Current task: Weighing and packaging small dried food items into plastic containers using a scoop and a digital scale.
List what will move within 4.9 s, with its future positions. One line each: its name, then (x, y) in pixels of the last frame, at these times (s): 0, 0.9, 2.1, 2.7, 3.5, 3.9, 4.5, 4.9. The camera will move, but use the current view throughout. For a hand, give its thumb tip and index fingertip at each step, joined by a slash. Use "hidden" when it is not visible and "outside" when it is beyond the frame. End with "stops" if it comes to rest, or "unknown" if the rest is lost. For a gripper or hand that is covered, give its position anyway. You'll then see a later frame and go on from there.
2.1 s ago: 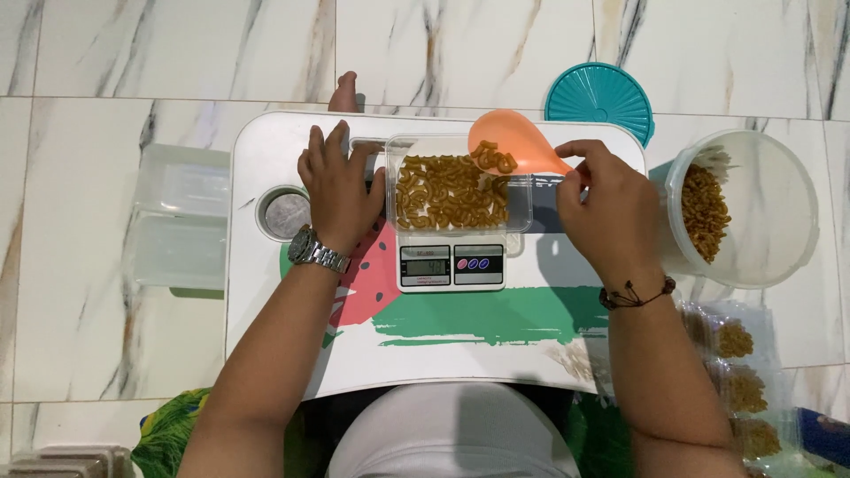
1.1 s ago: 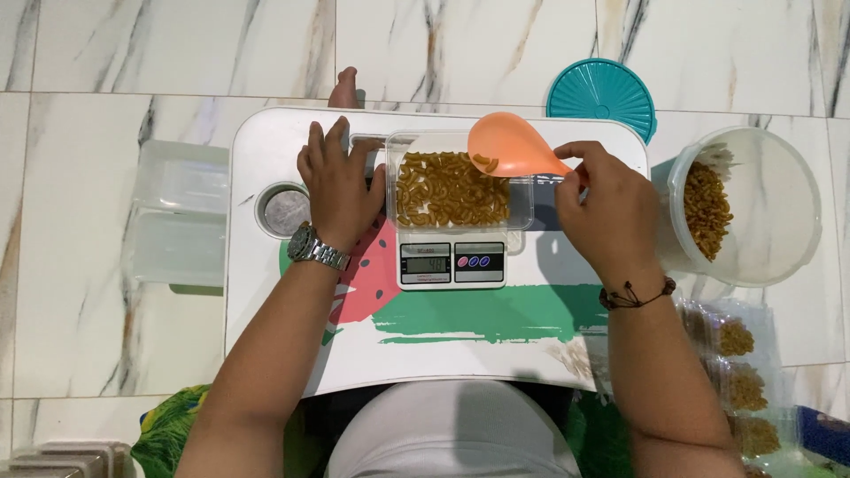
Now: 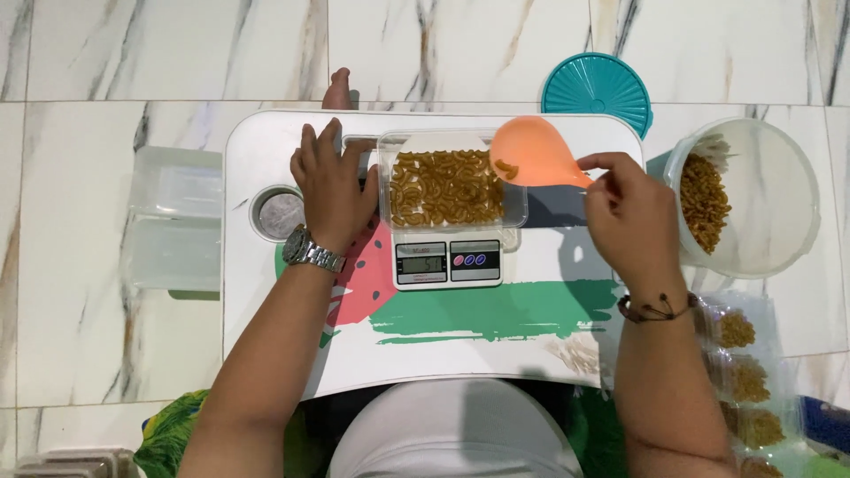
orange plastic scoop: (537, 154) (678, 201) hidden hidden hidden hidden hidden hidden
clear rectangular plastic container: (452, 181) (452, 181) (418, 194) (326, 280) (292, 294) (304, 291) stops
clear rectangular plastic lid: (175, 254) (175, 254) (175, 254) (208, 249) (277, 289) (299, 287) stops
left hand: (373, 167)/(368, 146) (371, 171)/(353, 147) (133, 228)/(134, 227) (168, 259)/(178, 256) (213, 325)/(210, 322) (248, 321)/(249, 332) (244, 315)/(252, 314) (244, 315)/(251, 316)
right hand: (604, 192)/(583, 169) (691, 216)/(705, 217) (494, 198)/(481, 172) (386, 260)/(385, 229) (380, 238)/(362, 223) (378, 259)/(374, 236) (375, 251)/(370, 244) (372, 252)/(372, 248)

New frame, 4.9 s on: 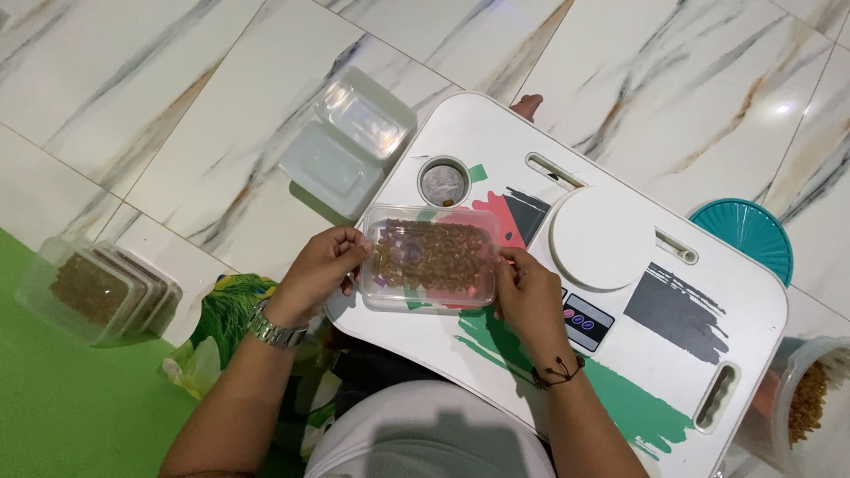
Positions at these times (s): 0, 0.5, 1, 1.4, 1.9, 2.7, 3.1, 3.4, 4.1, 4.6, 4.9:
clear rectangular plastic container: (430, 262) (425, 252) (441, 219) (363, 183) (109, 218) (83, 305) (87, 301) (82, 298) (68, 303) stops
clear rectangular plastic lid: (430, 258) (424, 249) (438, 216) (349, 185) (92, 221) (73, 306) (78, 300) (76, 299) (63, 302) stops
left hand: (367, 247)/(368, 251) (350, 218)/(360, 225) (457, 286)/(404, 244) (388, 242)/(352, 216) (129, 255)/(121, 261) (110, 329)/(103, 343) (125, 338)/(113, 354) (125, 340)/(114, 352) (365, 188)/(369, 180) (408, 173)/(404, 169) (406, 166)/(410, 148)
right hand: (501, 262)/(496, 257) (495, 266)/(493, 268) (492, 263)/(490, 258) (483, 269)/(473, 254) (478, 268)/(464, 265) (486, 276)/(468, 272) (487, 276)/(470, 275) (487, 275)/(470, 273) (482, 290)/(465, 287) stops

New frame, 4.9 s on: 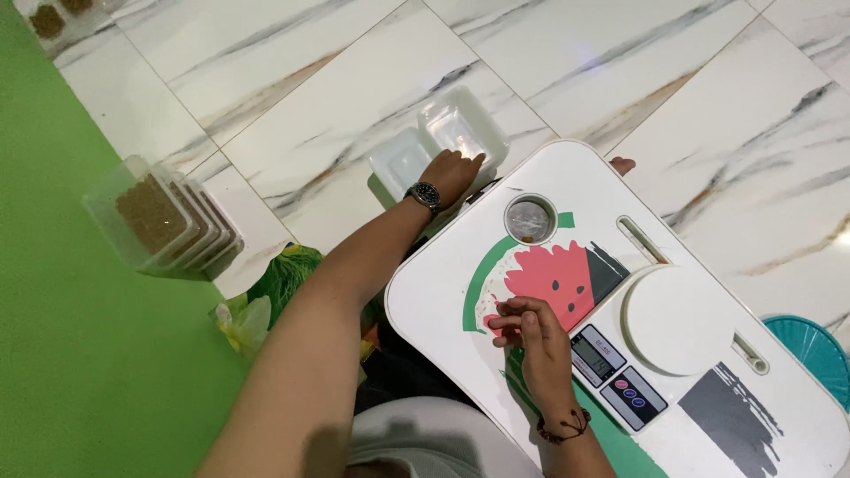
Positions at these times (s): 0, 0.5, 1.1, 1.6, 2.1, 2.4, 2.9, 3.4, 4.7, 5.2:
clear rectangular plastic container: (462, 129) (503, 120) (751, 335) (739, 324) (723, 338) stops
left hand: (471, 174)/(479, 157) (501, 150)/(515, 143) (631, 262)/(666, 272) (627, 258)/(656, 276) (626, 267)/(649, 265) (611, 255)/(633, 239) (587, 273)/(612, 244) (591, 298)/(618, 254) (593, 277)/(619, 260) (584, 281)/(613, 262)
right hand: (529, 311)/(508, 303) (553, 315)/(511, 313) (743, 404)/(760, 376) (713, 406)/(711, 380) outside/(820, 470) outside outside outside outside outside

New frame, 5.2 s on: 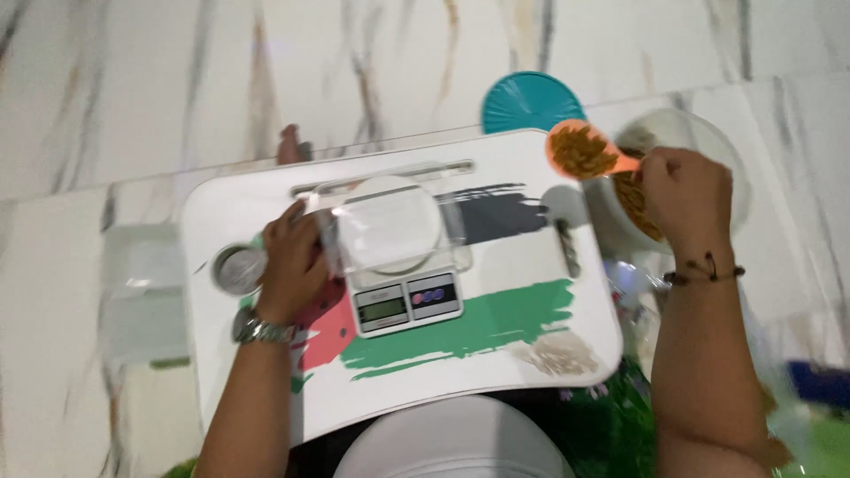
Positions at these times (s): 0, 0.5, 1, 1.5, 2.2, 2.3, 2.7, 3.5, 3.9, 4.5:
orange plastic scoop: (588, 151) (401, 205) (417, 178) (611, 134) (612, 206) (611, 200) (616, 176) (629, 169) (637, 148) (414, 197)
left hand: (331, 257)/(335, 220) (333, 250)/(337, 210) (332, 249)/(337, 211) (326, 254)/(334, 211) (314, 251)/(317, 213) (315, 249)/(317, 212) (314, 245)/(322, 213) (316, 255)/(328, 216) (331, 258)/(333, 217) (322, 254)/(328, 211)
right hand: (658, 163)/(640, 175) (465, 193)/(471, 201) (473, 180)/(471, 172) (653, 176)/(648, 162) (638, 207)/(642, 217) (634, 204)/(633, 221) (658, 186)/(645, 202) (681, 186)/(658, 205) (693, 173)/(678, 176) (484, 187)/(482, 193)

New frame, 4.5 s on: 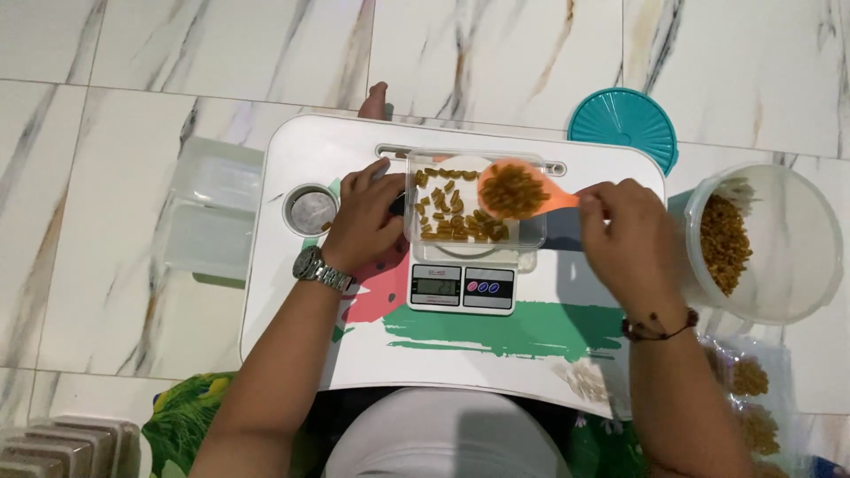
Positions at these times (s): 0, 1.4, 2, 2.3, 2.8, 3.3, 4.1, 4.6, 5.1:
orange plastic scoop: (522, 191) (525, 180) (525, 174) (526, 173) (521, 177) (525, 174) (582, 150) (776, 191) (686, 244)
right hand: (592, 201)/(584, 206) (592, 195)/(588, 197) (589, 188)/(585, 188) (592, 188)/(589, 187) (582, 189)/(581, 189) (590, 189)/(585, 186) (640, 188)/(636, 173) (807, 241)/(800, 236) (713, 264)/(720, 273)

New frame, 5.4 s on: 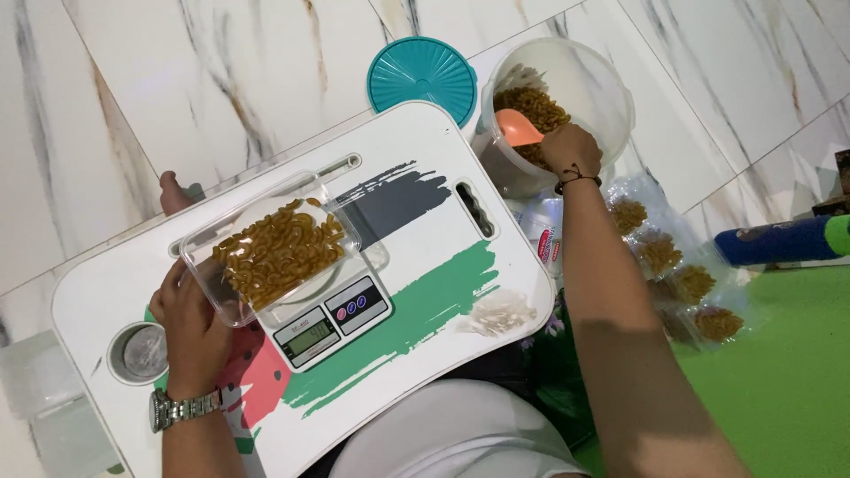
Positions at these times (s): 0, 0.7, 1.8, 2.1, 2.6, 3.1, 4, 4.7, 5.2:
orange plastic scoop: (519, 129) (533, 93) (299, 172) (297, 171) (292, 174) (299, 171) (451, 108) (532, 127) (524, 160)
left hand: (237, 306)/(225, 262) (244, 307)/(228, 260) (221, 302)/(215, 253) (223, 300)/(214, 253) (222, 301)/(216, 253) (220, 301)/(215, 252) (233, 300)/(222, 254) (235, 294)/(223, 254) (197, 294)/(153, 246)
right hand: (557, 140)/(557, 149) (582, 115)/(575, 119) (379, 150)/(376, 153) (378, 147)/(376, 150) (373, 148)/(371, 151) (381, 147)/(377, 151) (514, 116)/(511, 118) (540, 124)/(550, 115) (361, 206)/(360, 178)

